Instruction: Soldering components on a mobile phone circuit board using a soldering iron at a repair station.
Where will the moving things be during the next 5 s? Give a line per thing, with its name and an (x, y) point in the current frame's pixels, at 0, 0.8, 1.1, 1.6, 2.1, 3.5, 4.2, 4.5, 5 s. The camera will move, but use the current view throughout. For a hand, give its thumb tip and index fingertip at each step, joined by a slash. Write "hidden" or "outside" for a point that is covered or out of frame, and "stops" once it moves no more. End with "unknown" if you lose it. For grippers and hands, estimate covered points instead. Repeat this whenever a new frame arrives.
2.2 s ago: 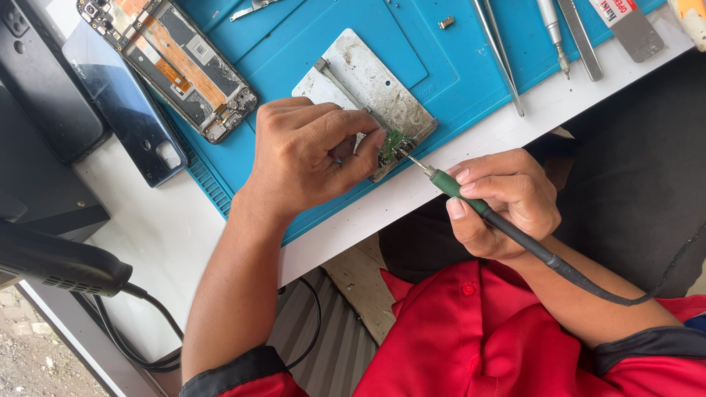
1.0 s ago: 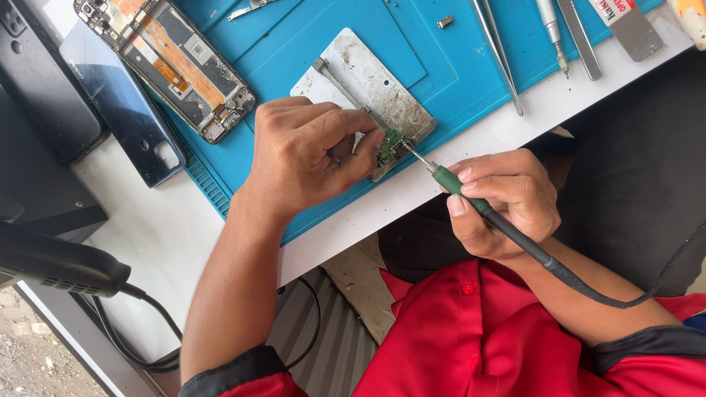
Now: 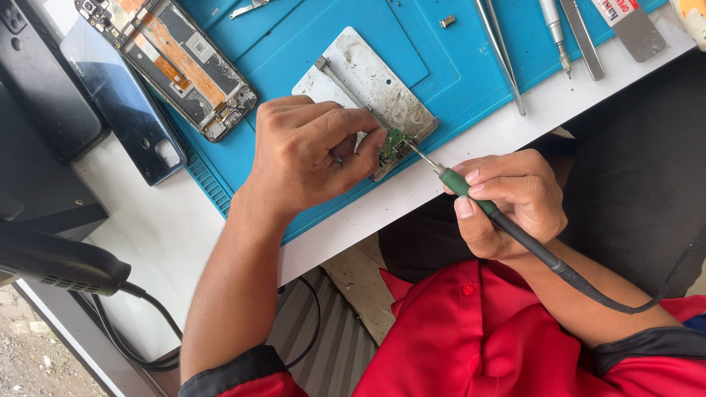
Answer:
soldering iron with green grip: (493, 213) (491, 210) (489, 209) (501, 208) (682, 177) outside outside outside outside
left hand: (385, 129)/(374, 131) (385, 129)/(375, 130) (384, 130)/(374, 131) (383, 130)/(374, 131) (378, 120)/(372, 123) (230, 9)/(222, 14) (183, 12)/(192, 6) (271, 44)/(272, 33) (301, 57)/(302, 38)
right hand: (465, 199)/(477, 186) (461, 197)/(474, 183) (460, 196)/(474, 182) (470, 193)/(481, 182) (670, 148)/(688, 136) outside outside outside outside

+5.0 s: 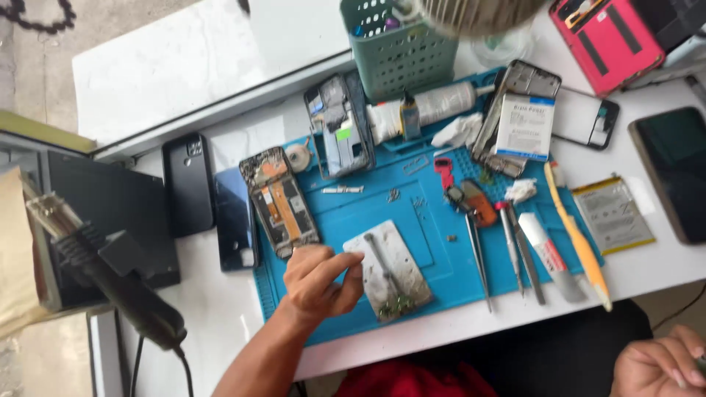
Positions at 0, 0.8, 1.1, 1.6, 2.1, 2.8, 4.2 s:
soldering iron with green grip: (702, 364) (671, 371) (643, 379) (623, 368) (637, 376) (475, 357) (468, 334)
left hand: (357, 261)/(361, 252) (379, 273)/(384, 272) (379, 271)/(383, 270) (373, 272)/(379, 273) (365, 263)/(372, 260) (319, 237)/(321, 235) unknown
right hand: (705, 391)/(701, 360) (683, 383)/(689, 379) (665, 382)/(653, 375) (641, 373)/(635, 366) (658, 379)/(651, 371) (468, 346)/(474, 334) (459, 324)/(461, 307)

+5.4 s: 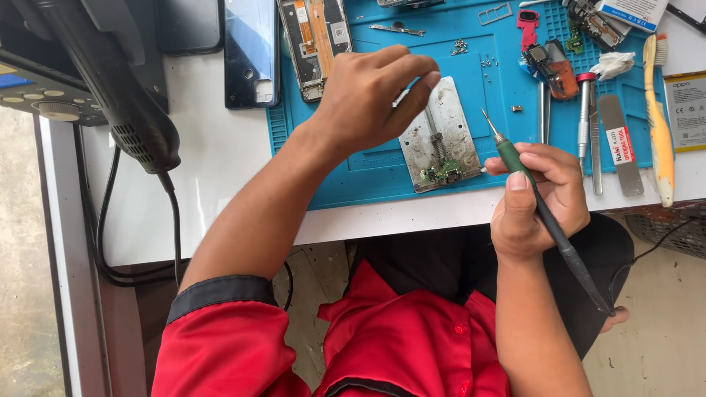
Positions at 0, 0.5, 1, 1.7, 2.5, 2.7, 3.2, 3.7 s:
soldering iron with green grip: (533, 195) (536, 195) (539, 191) (550, 198) (559, 202) (562, 203) (556, 199) (552, 198)
opened phone chassis with orange flex cables: (314, 39) hidden hidden outside outside outside hidden hidden
left hand: (434, 78)/(437, 71) (383, 47)/(334, 6) (341, 56)/(331, 47) (347, 44)/(329, 28) (302, 17)/outside (287, 3)/outside outside (288, 31)/outside
right hand: (521, 175)/(524, 162) (525, 171)/(523, 159) (526, 171)/(528, 157) (537, 170)/(532, 156) (545, 175)/(538, 160) (548, 178)/(539, 162) (544, 176)/(536, 160) (541, 176)/(531, 160)

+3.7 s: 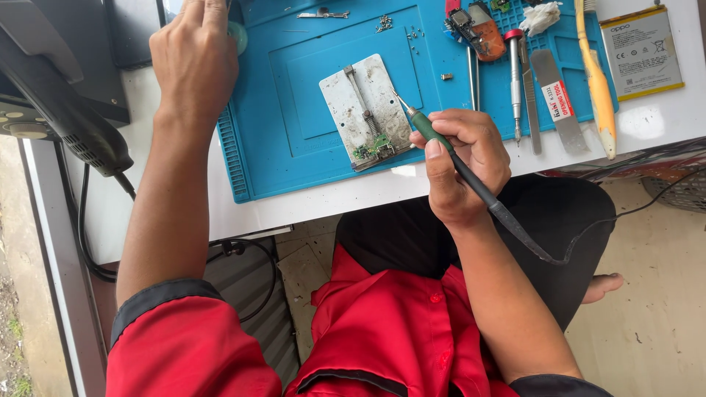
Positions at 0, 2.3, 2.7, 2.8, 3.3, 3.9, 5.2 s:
opened phone chassis with orange flex cables: hidden hidden (172, 54) (173, 57) (194, 37) stops
teal desoldering wick spool: (237, 39) hidden hidden hidden hidden hidden (288, 84)

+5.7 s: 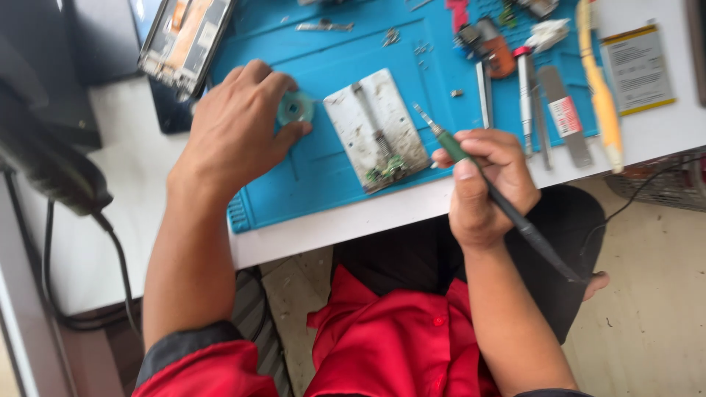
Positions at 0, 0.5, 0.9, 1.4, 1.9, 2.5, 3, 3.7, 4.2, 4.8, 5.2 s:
soldering iron with green grip: (483, 184) (483, 184) (484, 185) (487, 188) (483, 187) (478, 225) (466, 242) (455, 245) (453, 245) stops
teal desoldering wick spool: (293, 109) (334, 141) (346, 135) (363, 166) (379, 176) (377, 168) (371, 158) (376, 180) (387, 179) stops
left hand: (308, 129)/(288, 93) (342, 165)/(331, 124) (359, 156)/(350, 131) (372, 178)/(359, 161) (385, 185)/(362, 171) (387, 185)/(353, 169) (364, 168)/(349, 159) (373, 186)/(354, 181) (375, 177)/(369, 177) (371, 162)/(375, 169) (369, 160)/(371, 172)
right hand: (468, 164)/(467, 149) (466, 165)/(464, 149) (466, 163)/(466, 150) (469, 167)/(475, 155) (465, 165)/(468, 153) (458, 207)/(470, 199) (448, 228)/(462, 218) (440, 232)/(454, 225) (437, 231)/(452, 223) (437, 231)/(451, 223) (432, 231)/(445, 223)

